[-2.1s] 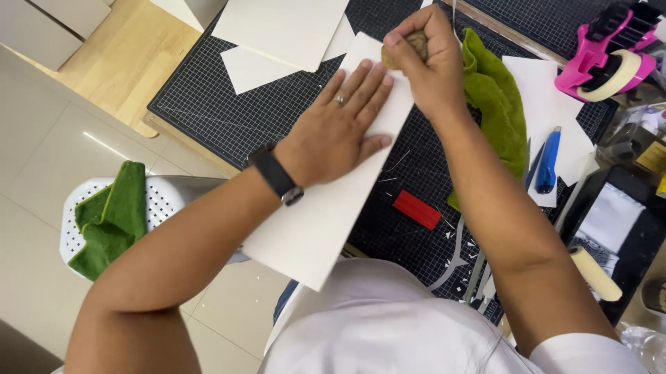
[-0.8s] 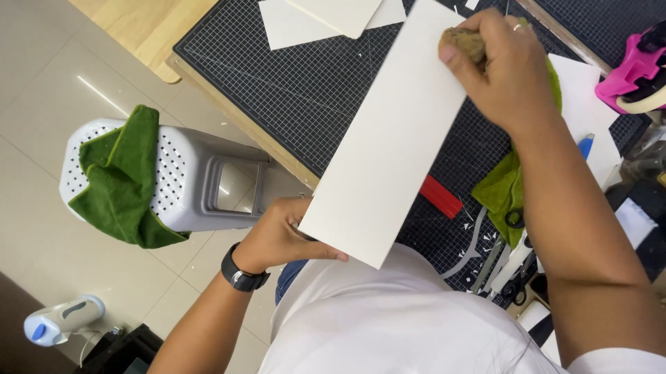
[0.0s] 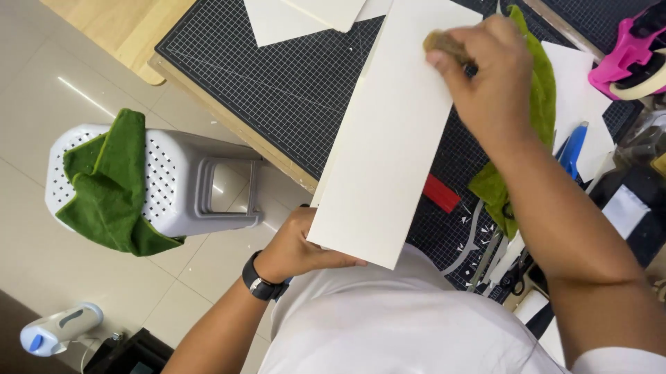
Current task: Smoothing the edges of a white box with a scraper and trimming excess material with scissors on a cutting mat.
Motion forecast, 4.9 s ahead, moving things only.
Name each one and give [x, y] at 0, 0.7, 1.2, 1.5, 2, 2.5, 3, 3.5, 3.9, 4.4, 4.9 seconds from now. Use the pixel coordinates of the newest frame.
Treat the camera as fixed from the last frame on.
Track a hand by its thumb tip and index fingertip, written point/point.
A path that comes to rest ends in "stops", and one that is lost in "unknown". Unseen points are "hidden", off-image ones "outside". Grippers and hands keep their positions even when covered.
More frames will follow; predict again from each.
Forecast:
small brown scraper block: [447, 47] [406, 91] [388, 126] [415, 59] [352, 205] [357, 196] [369, 140] [387, 73] [381, 37] outside [374, 94]
right hand: [421, 67]/[426, 62] [390, 107]/[416, 135] [390, 124]/[388, 117] [392, 91]/[401, 99] [355, 184]/[375, 186] [358, 188]/[362, 184] [373, 147]/[362, 140] [366, 100]/[387, 107] [362, 58]/[390, 75] outside [373, 88]/[390, 101]

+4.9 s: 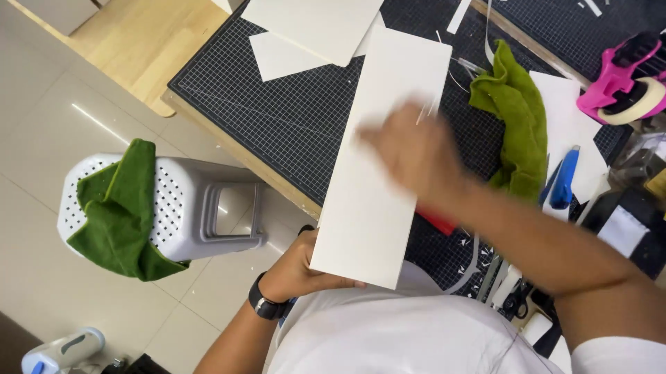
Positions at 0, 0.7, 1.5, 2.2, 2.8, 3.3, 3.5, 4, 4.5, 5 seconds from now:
long white box: [381, 158] [388, 156] [391, 156] [385, 158] [396, 150] [401, 159] [395, 165] [388, 164] [400, 165] [397, 172]
small brown scraper block: [369, 134] [378, 219] [375, 265] [452, 45] [442, 202] [554, 203] [557, 209] [568, 228] stops
left hand: [364, 287]/[360, 274] [364, 292]/[368, 276] [366, 274]/[354, 274] [374, 279]/[360, 277] [372, 280]/[357, 271] [404, 185]/[426, 118] [422, 190]/[438, 128] [387, 316]/[412, 263] [393, 230]/[402, 174] [382, 303]/[389, 246]
right hand: [368, 129]/[384, 139] [371, 217]/[372, 206] [369, 272]/[360, 263] [432, 49]/[442, 41] [443, 207]/[440, 201] [556, 204]/[563, 195] [532, 182]/[547, 171] [430, 155]/[424, 126] [436, 153]/[431, 128] [436, 158]/[430, 132]

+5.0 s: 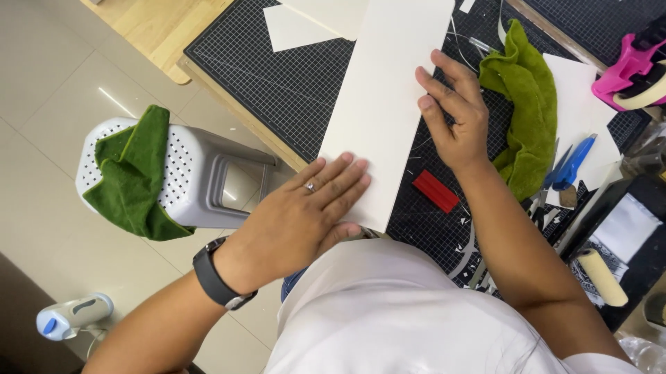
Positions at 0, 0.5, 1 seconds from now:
left hand: [359, 231]/[370, 178] [310, 240]/[295, 154] [349, 223]/[351, 214]
right hand: [424, 99]/[420, 72] [425, 97]/[421, 72] [397, 279]/[369, 239]

